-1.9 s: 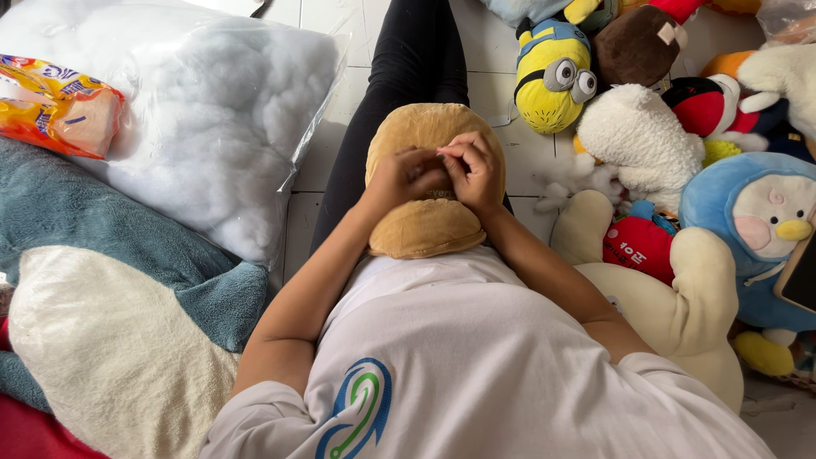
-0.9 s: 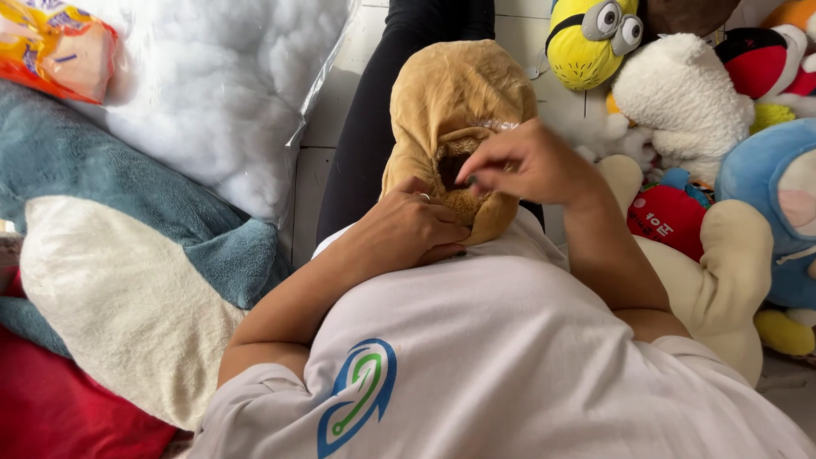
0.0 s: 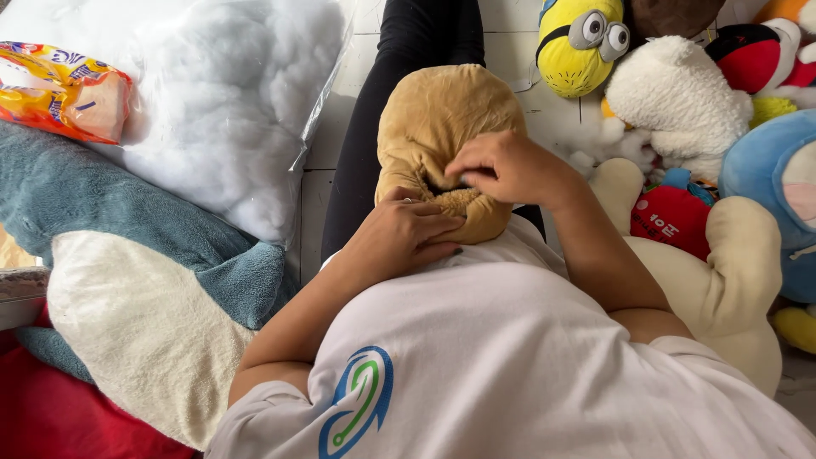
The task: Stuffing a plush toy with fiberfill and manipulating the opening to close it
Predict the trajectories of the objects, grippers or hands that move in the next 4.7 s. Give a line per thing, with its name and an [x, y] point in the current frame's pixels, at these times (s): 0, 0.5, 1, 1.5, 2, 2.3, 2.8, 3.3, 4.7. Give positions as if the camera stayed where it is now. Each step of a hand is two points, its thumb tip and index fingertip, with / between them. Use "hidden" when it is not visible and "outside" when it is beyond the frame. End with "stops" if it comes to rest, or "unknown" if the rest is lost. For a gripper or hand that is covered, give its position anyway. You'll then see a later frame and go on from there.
small white fiberfill tuft: hidden hidden hidden [445, 99] [436, 107] [439, 106] [460, 100] [453, 99] [413, 101]
left hand: [458, 248]/[461, 231] [419, 55]/[428, 40] [452, 93]/[462, 71] [454, 104]/[453, 80] [448, 106]/[444, 98] [449, 102]/[445, 97] [449, 116]/[451, 101] [444, 106]/[450, 92] [433, 93]/[428, 83]
right hand: [468, 176]/[450, 175] [466, 72]/[455, 63] [441, 115]/[443, 93] [453, 99]/[454, 101] [447, 117]/[451, 101] [451, 106]/[454, 103] [490, 80]/[487, 81] [472, 91]/[470, 86] [481, 82]/[478, 75]

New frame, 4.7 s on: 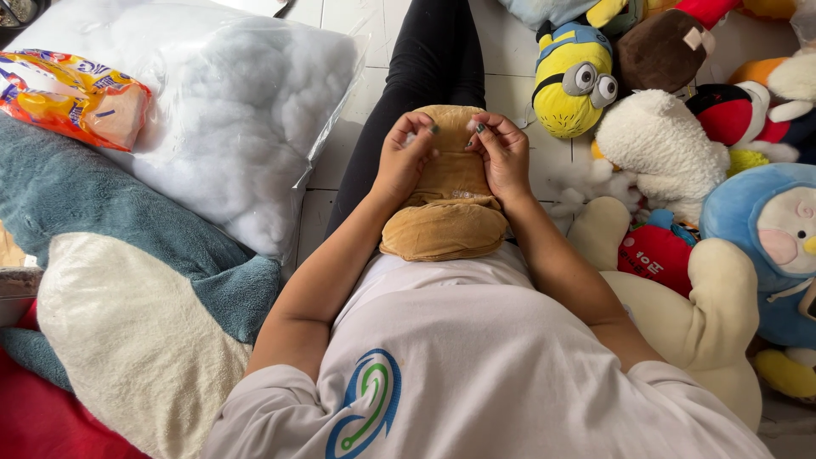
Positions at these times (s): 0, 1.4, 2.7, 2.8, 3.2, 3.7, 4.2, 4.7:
small white fiberfill tuft: [414, 136] [452, 143] [449, 142] [449, 142] [457, 138] [453, 140] [447, 142] [459, 139]
left hand: [433, 131]/[429, 121] [448, 143]/[452, 136] [444, 142]/[439, 118] [443, 143]/[440, 120] [446, 140]/[451, 133] [447, 144]/[454, 137] [446, 144]/[446, 127] [435, 140]/[451, 128]
right hand: [479, 124]/[476, 117] [455, 141]/[454, 139] [455, 139]/[455, 140] [455, 139]/[456, 139] [463, 134]/[464, 135] [456, 139]/[459, 141] [454, 144]/[449, 135] [464, 136]/[466, 138]

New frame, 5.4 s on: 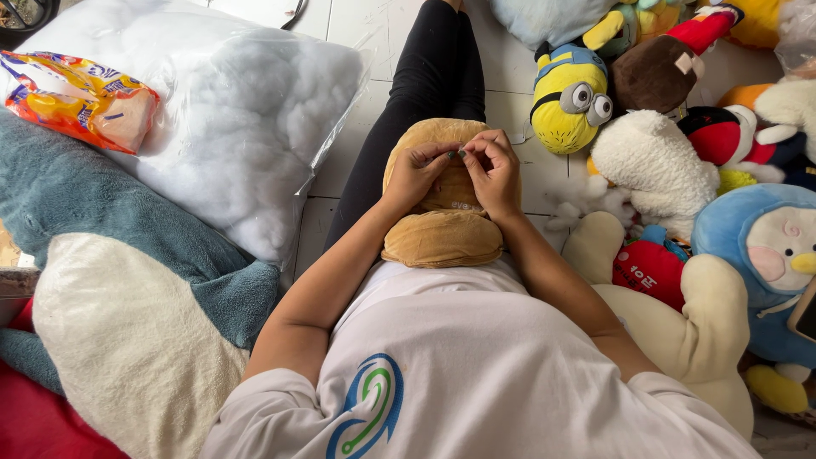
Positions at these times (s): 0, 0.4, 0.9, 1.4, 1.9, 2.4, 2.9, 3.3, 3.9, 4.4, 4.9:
left hand: [450, 157]/[459, 146] [446, 159]/[441, 131] [450, 156]/[458, 149] [450, 153]/[449, 147] [452, 155]/[456, 146] [451, 154]/[452, 147] [451, 155]/[458, 146] [451, 152]/[457, 149] [452, 157]/[453, 154] [452, 158]/[454, 153] [453, 155]/[455, 142]

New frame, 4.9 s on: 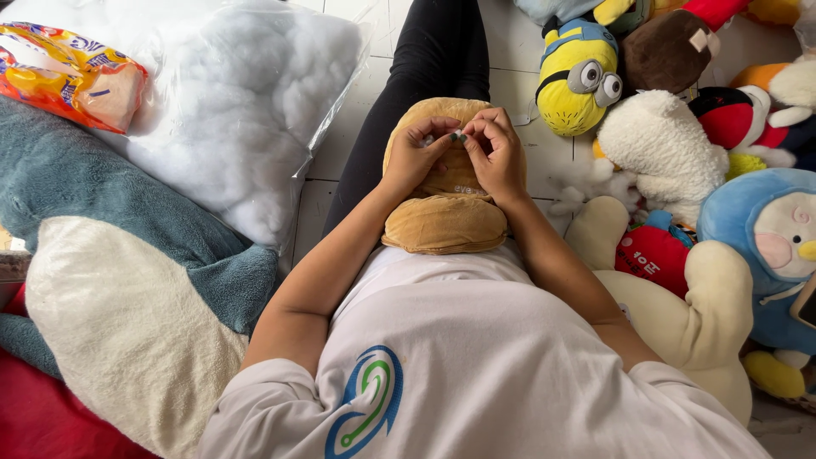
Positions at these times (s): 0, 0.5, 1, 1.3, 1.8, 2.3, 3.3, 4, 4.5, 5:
small white fiberfill tuft: [458, 134] [457, 135] [464, 136] [461, 136] [453, 134] [457, 135] [472, 126] [461, 136] [467, 133] [458, 135]
right hand: [464, 131]/[466, 134] [465, 130]/[464, 130] [466, 138]/[471, 141] [467, 139]/[470, 140] [459, 138]/[455, 131] [462, 133]/[463, 137] [478, 122]/[479, 129] [465, 132]/[468, 126] [474, 129]/[478, 132] [464, 133]/[466, 135]

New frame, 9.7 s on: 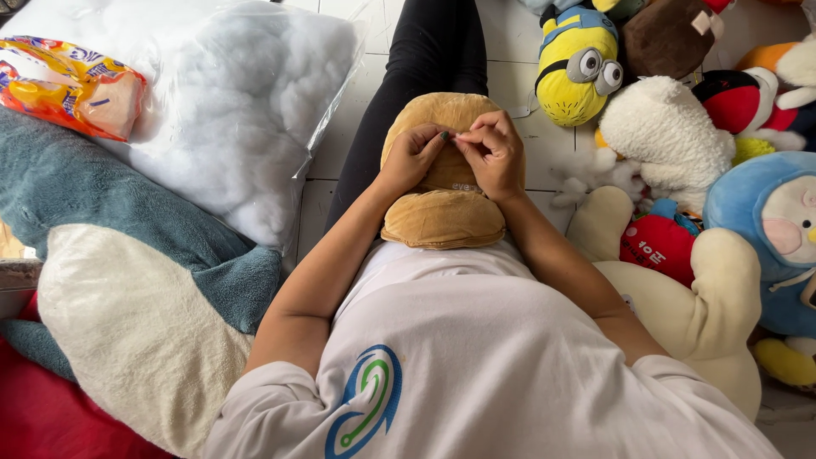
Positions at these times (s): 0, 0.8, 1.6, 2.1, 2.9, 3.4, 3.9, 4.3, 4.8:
left hand: [446, 135]/[458, 137] [449, 135]/[453, 135] [447, 140]/[455, 137] [455, 139]/[455, 139] [442, 139]/[443, 126] [450, 138]/[452, 132] [444, 139]/[439, 117] [457, 138]/[453, 134] [444, 137]/[446, 122]

